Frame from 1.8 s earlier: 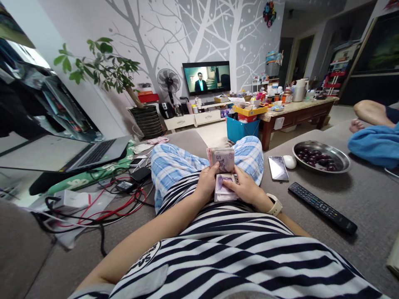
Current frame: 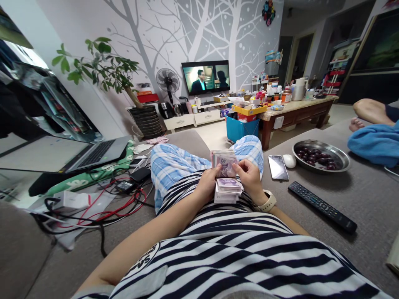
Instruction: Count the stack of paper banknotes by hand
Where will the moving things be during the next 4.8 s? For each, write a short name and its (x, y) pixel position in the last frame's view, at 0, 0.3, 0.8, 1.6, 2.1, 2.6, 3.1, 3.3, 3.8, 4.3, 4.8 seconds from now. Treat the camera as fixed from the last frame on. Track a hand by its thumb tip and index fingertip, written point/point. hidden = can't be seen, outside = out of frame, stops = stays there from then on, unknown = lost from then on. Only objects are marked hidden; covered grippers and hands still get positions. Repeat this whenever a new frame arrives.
right hand: (233, 164)/(236, 171) (233, 165)/(236, 171) (233, 169)/(231, 169) (233, 169)/(232, 172) (235, 169)/(232, 174) (232, 170)/(233, 179) (232, 164)/(236, 173) (234, 164)/(237, 174) (234, 168)/(232, 169) (234, 167)/(234, 172) (235, 167)/(233, 173)

